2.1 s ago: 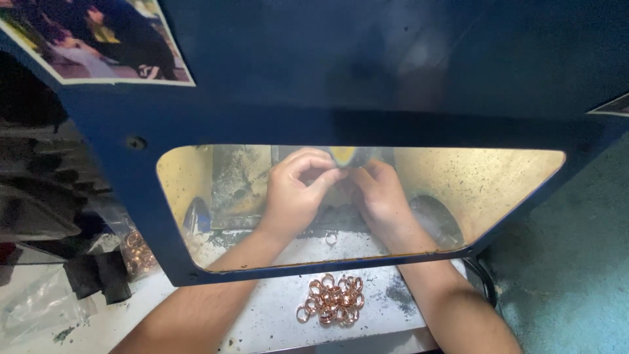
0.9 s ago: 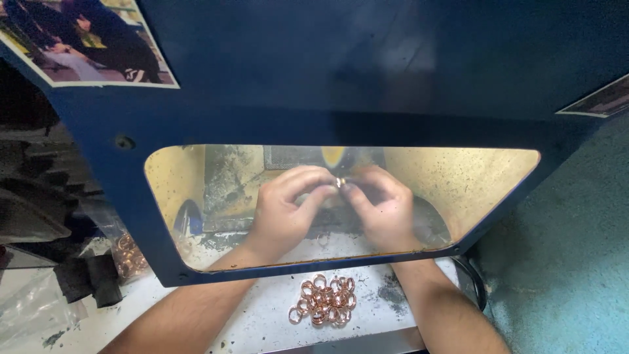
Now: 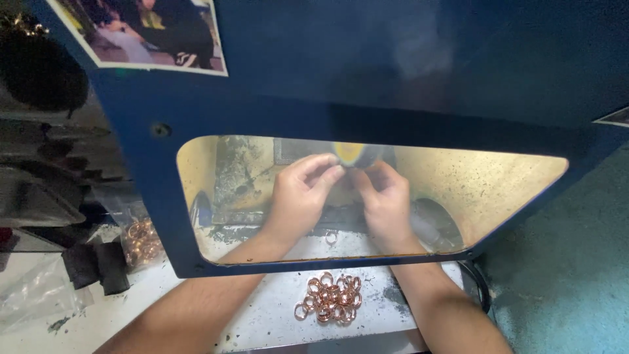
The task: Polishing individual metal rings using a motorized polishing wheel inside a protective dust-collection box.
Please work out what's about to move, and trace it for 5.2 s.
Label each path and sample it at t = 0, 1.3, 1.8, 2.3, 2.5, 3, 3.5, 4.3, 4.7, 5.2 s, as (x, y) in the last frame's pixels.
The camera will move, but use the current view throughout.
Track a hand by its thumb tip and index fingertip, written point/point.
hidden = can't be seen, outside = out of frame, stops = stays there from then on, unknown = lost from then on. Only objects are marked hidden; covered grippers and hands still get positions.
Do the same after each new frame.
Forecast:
rose-gold metal ring: (347, 167) (349, 170) (360, 202) (360, 200) (362, 199) (367, 210) hidden hidden hidden hidden
left hand: (341, 168)/(338, 157) (345, 172)/(343, 162) (355, 199)/(357, 191) (353, 199)/(356, 193) (355, 201)/(357, 196) (372, 222)/(366, 213) (353, 262)/(361, 239) (356, 265)/(339, 250) stops
right hand: (351, 169)/(349, 176) (358, 170)/(353, 180) (365, 201)/(366, 199) (366, 199)/(366, 197) (366, 199)/(365, 195) (363, 206)/(361, 202) (354, 260)/(354, 258) (354, 262)/(351, 261) stops

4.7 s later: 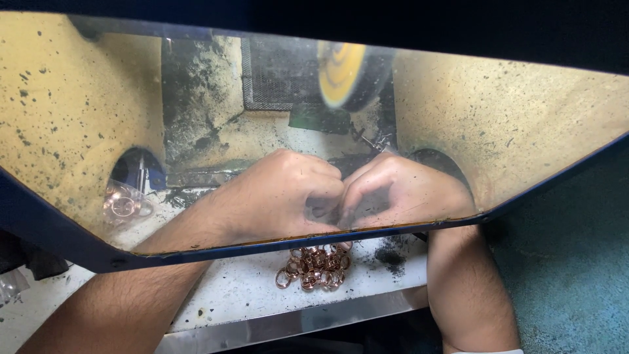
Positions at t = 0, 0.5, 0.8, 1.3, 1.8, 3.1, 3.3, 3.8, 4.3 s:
rose-gold metal ring: hidden hidden hidden (351, 211) (346, 141) (343, 115) stops
left hand: (347, 232)/(326, 216) (346, 234)/(323, 217) (347, 233)/(323, 217) (355, 219)/(329, 201) (342, 160)/(343, 132) (336, 127)/(339, 122) (334, 130)/(343, 124) stops
right hand: (345, 231)/(338, 230) (345, 230)/(337, 230) (345, 229)/(338, 228) (347, 206)/(338, 204) (346, 141)/(358, 135) (343, 116)/(348, 115) (341, 122)/(349, 115) (349, 115)/(352, 118) (341, 119)/(345, 124)

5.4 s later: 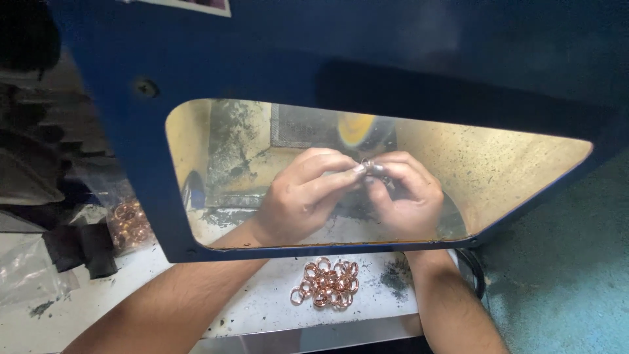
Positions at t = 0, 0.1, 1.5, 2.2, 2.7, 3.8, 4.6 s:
rose-gold metal ring: (367, 164) (365, 163) (357, 154) (358, 155) (360, 157) (333, 222) hidden
left hand: (356, 180)/(367, 175) (354, 180)/(366, 173) (349, 164)/(354, 158) (348, 166)/(357, 159) (349, 167)/(359, 160) (327, 158)/(327, 177) (333, 160)/(329, 181)
right hand: (366, 171)/(367, 169) (366, 172)/(366, 168) (360, 153)/(362, 158) (360, 155)/(362, 159) (361, 157)/(365, 159) (345, 218)/(338, 222) (321, 261)/(321, 258)

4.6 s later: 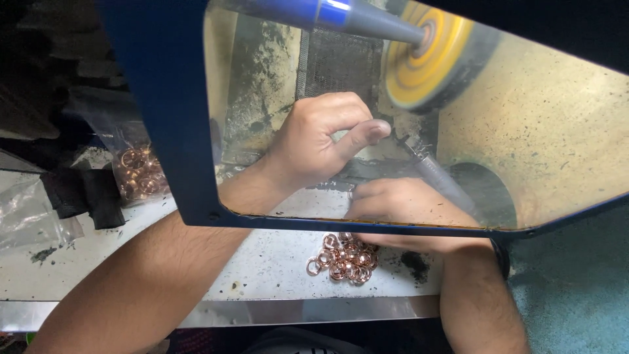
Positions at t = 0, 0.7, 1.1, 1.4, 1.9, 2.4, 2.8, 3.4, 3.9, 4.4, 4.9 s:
rose-gold metal ring: hidden (377, 217) (381, 211) (380, 212) (381, 211) (378, 205) (380, 167) (392, 135) (400, 121) (397, 113) (395, 111)
left hand: (385, 122)/(370, 149) (371, 220)/(397, 201) (378, 215)/(386, 205) (380, 218)/(384, 210) (378, 211)/(378, 206) (377, 203)/(377, 197) (379, 168)/(373, 159) (390, 137)/(391, 119) (402, 116)/(403, 121) (400, 110)/(402, 114) (402, 111)/(402, 115)
right hand: (347, 236)/(345, 232) (373, 219)/(379, 212) (377, 208)/(379, 209) (375, 209)/(382, 208) (381, 204)/(381, 207) (379, 217)/(383, 212) (383, 177)/(388, 164) (393, 138)/(397, 127) (395, 127)/(393, 122) (396, 115)/(393, 119) (394, 117)/(394, 122)

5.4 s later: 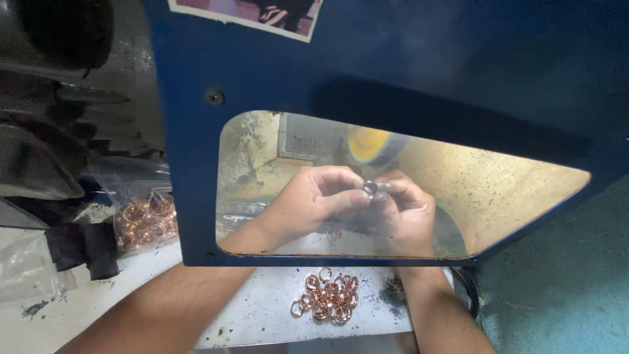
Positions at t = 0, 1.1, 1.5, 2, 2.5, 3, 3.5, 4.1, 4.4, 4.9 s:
rose-gold metal ring: (370, 188) (363, 183) (364, 185) (362, 168) (363, 170) (369, 200) (374, 194) (363, 181) (362, 175) (361, 168)
left hand: (369, 194)/(371, 192) (365, 187)/(366, 188) (366, 191)/(366, 192) (363, 166)/(368, 173) (363, 165)/(370, 173) (370, 209)/(372, 206) (367, 196)/(370, 183) (360, 187)/(360, 179) (361, 184)/(359, 170) (357, 163)/(355, 159)
right hand: (372, 190)/(373, 190) (367, 186)/(368, 186) (366, 188)/(365, 185) (359, 169)/(358, 177) (359, 175)/(358, 180) (368, 208)/(375, 204) (369, 198)/(376, 195) (362, 185)/(369, 172) (357, 177)/(357, 171) (354, 168)/(348, 178)

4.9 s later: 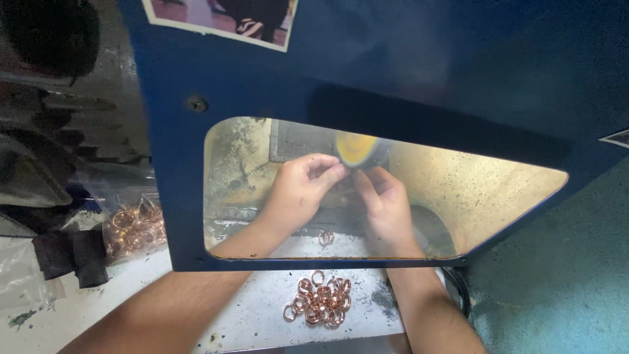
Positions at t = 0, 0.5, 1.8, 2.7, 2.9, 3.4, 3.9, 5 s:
rose-gold metal ring: (350, 170) (347, 168) (347, 167) (364, 201) (362, 195) (365, 195) (354, 173) (357, 174)
left hand: (346, 166)/(344, 162) (343, 165)/(341, 161) (342, 167)/(343, 162) (366, 212)/(359, 195) (365, 207)/(359, 193) (359, 202)/(363, 196) (354, 176)/(350, 174) (358, 179)/(355, 177)
right hand: (343, 171)/(338, 180) (350, 166)/(341, 171) (346, 167)/(337, 176) (367, 201)/(363, 203) (366, 197)/(364, 194) (368, 190)/(364, 185) (356, 165)/(342, 174) (359, 165)/(345, 171)

